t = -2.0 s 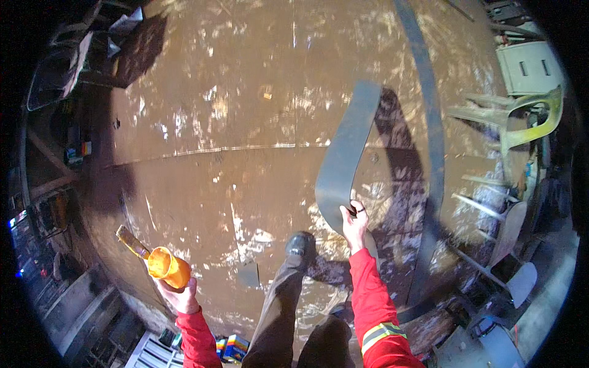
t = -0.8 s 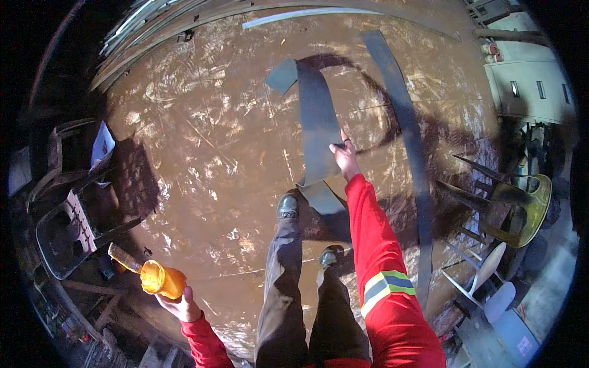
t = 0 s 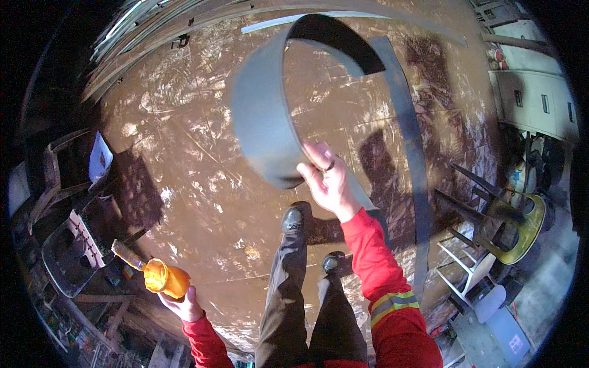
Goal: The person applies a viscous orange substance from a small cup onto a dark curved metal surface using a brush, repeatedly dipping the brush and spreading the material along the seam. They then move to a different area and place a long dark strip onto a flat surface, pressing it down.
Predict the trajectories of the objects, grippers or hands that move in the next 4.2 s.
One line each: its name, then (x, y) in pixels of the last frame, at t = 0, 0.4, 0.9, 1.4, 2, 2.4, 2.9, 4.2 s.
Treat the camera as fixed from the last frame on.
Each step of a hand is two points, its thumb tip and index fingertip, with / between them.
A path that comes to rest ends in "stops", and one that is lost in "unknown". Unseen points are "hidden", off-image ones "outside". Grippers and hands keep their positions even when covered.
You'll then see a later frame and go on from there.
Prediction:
small orange cup: (167, 279) (168, 271) (168, 261) (219, 267) (397, 275) (394, 246) (400, 268) (391, 254)
yellow-handled brush: (133, 259) (136, 251) (134, 236) (187, 232) (424, 267) (411, 246) (409, 269) (401, 251)
long dark rubber strip: (271, 152) (343, 147) (336, 132) (378, 212) (397, 270) (384, 257) (386, 262) (398, 250)
left hand: (190, 287)/(160, 272) (191, 279)/(163, 265) (193, 271)/(162, 255) (249, 285)/(202, 250) (395, 282)/(395, 263) (390, 251)/(393, 244) (397, 272)/(398, 266) (389, 259)/(392, 248)
right hand: (302, 168)/(303, 143) (357, 149)/(365, 134) (359, 105)/(374, 95) (369, 279)/(376, 277) (387, 284)/(394, 280) (388, 264)/(396, 261) (404, 282)/(404, 283) (386, 262)/(394, 255)

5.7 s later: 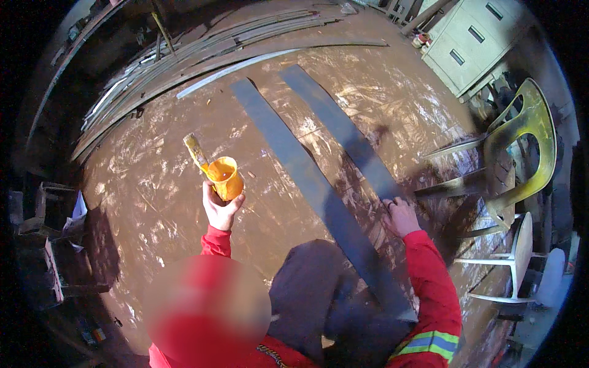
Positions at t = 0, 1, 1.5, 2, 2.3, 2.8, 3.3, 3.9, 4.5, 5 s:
small orange cup: (225, 178) (188, 146) (228, 103) (296, 71) (302, 73) (313, 77) (324, 81) (298, 83) (275, 76) (273, 83)
yellow-handled brush: (199, 156) (157, 115) (213, 77) hidden hidden hidden (337, 61) (291, 63) (263, 69) (260, 76)
long dark rubber strip: (318, 193) (333, 188) (335, 178) (379, 251) (382, 257) (382, 254) (371, 243) (316, 121) stops
left hand: (244, 195)/(223, 177) (214, 162)/(178, 141) (241, 118)/(220, 99) (308, 88)/(303, 73) unknown
right hand: (385, 221)/(387, 206) (343, 226)/(347, 212) (351, 211)/(353, 198) (387, 297)/(393, 315) (399, 304)/(392, 317) (403, 292)/(406, 309) (405, 299)/(407, 308) (410, 205)/(416, 191) (324, 155)/(329, 143) (324, 152)/(328, 139)

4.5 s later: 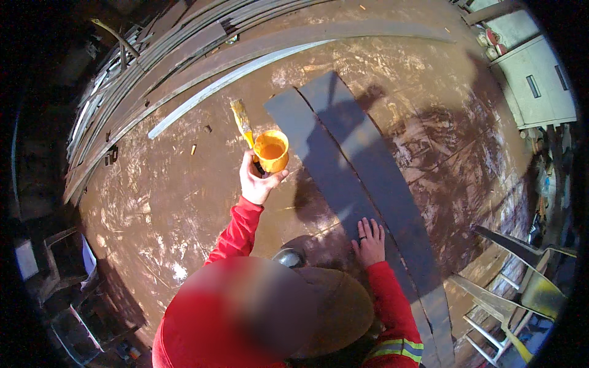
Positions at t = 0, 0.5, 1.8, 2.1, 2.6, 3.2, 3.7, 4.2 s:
small orange cup: (271, 151) (270, 173) (265, 172) (262, 153) (252, 152) stops
yellow-handled brush: (246, 129) (242, 151) (222, 156) (200, 172) (221, 153) (235, 147) (234, 148) (228, 155)
left hand: (287, 173)/(267, 148) (287, 192)/(266, 169) (248, 200)/(228, 170) (195, 194)/(189, 185) (218, 157)/(214, 152) (234, 147)/(229, 142) (226, 146)/(223, 145) (212, 155)/(212, 157)
right hand: (354, 241)/(362, 223) (355, 238)/(362, 220) (269, 186)/(275, 167) (266, 166)/(269, 147) (283, 171)/(293, 149) (329, 179)/(324, 163) stops

